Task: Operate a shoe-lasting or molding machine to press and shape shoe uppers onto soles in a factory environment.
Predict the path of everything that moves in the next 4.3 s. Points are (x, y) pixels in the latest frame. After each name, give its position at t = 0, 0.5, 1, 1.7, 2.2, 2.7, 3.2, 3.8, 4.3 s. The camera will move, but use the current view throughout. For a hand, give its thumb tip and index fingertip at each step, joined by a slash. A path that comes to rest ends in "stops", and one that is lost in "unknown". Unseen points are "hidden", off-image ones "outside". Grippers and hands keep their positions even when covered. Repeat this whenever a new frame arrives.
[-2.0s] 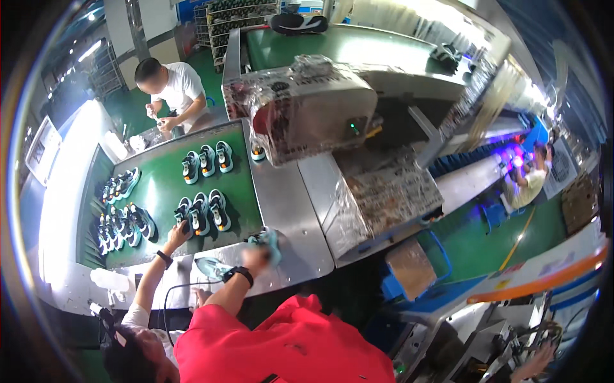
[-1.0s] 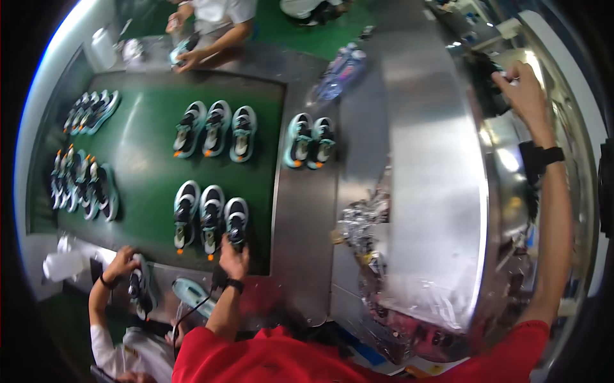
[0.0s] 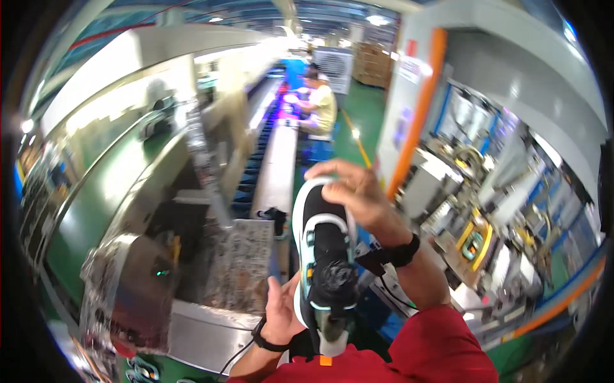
black and teal sneaker: (326, 259) (464, 260) (517, 304) (470, 241) (475, 233) (475, 233) (475, 233) hidden hidden
black and teal sneaker: (473, 245) (473, 245) (469, 237) (439, 249) (391, 249) (405, 261) (388, 295) (247, 368) (161, 362)
left hand: (266, 275)/(322, 264) (461, 266)/(452, 250) (471, 247)/(461, 230) (433, 257)/(426, 251) (386, 261)/(380, 255) (401, 268)/(395, 265) (387, 305)/(380, 304) (250, 369)/(250, 372) (163, 361)/(162, 364)
right hand: (323, 189)/(309, 176) (466, 271)/(470, 263) (521, 311)/(525, 312) (472, 236)/(479, 236) (461, 241)/(464, 236) (392, 298)/(393, 294) (395, 296)/(397, 291) (336, 227)/(330, 216) (77, 219)/(57, 219)

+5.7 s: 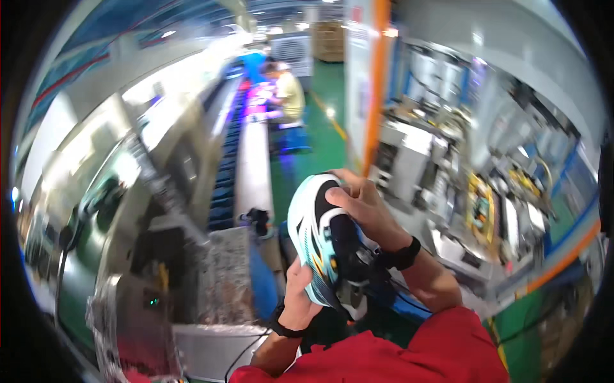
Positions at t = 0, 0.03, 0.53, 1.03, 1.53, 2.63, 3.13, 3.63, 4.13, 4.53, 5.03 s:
black and teal sneaker: (328, 241) (337, 242) (481, 241) (530, 248) (490, 206) (477, 205) (477, 205) hidden hidden hidden hidden
black and teal sneaker: (483, 213) (483, 213) (483, 213) (471, 203) (465, 209) (418, 247) (399, 287) (271, 382) outside outside outside
black and teal sneaker: hidden hidden hidden hidden hidden hidden hidden (82, 237) (82, 237) (80, 229) (59, 243)
left hand: (302, 264)/(320, 239) (322, 260)/(337, 239) (472, 230)/(461, 223) (470, 215)/(462, 203) (452, 222)/(449, 221) (396, 268)/(391, 265) (387, 306)/(382, 304) (273, 378)/(272, 382) outside outside (236, 365)/(232, 358)
right hand: (328, 191)/(326, 174) (355, 194)/(349, 175) (489, 249)/(493, 242) (525, 279)/(533, 275) (492, 201)/(497, 203) (398, 272)/(398, 269) (401, 272)/(402, 268) (335, 215)/(333, 207) (95, 200)/(79, 179) (91, 222)/(76, 202) (64, 237)/(55, 185)

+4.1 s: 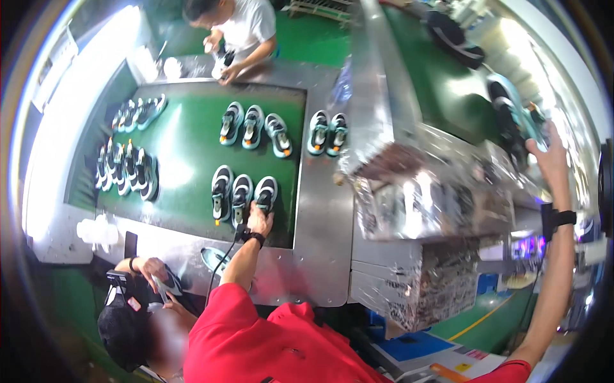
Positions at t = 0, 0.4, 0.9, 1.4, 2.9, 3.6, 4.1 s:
black and teal sneaker: (265, 196) (259, 203) (250, 197) stops
black and teal sneaker: (513, 115) (503, 98) (593, 232) outside outside outside outside
left hand: (271, 215)/(256, 201) (267, 216)/(252, 205) (339, 272)/(341, 259) outside outside outside outside
right hand: (535, 141)/(549, 119) (500, 109)/(514, 87) unknown

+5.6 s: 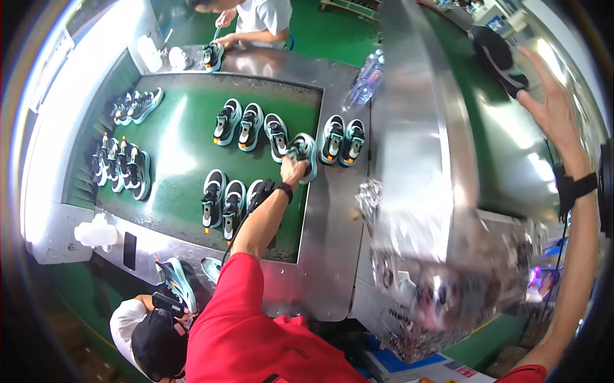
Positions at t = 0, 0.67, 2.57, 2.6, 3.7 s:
black and teal sneaker: (302, 157) (274, 137) hidden hidden hidden
black and teal sneaker: hidden (496, 76) outside outside outside
left hand: (307, 164)/(295, 161) (263, 155)/(253, 141) outside outside outside
right hand: (529, 93)/(525, 50) (505, 82)/(512, 68) outside outside outside

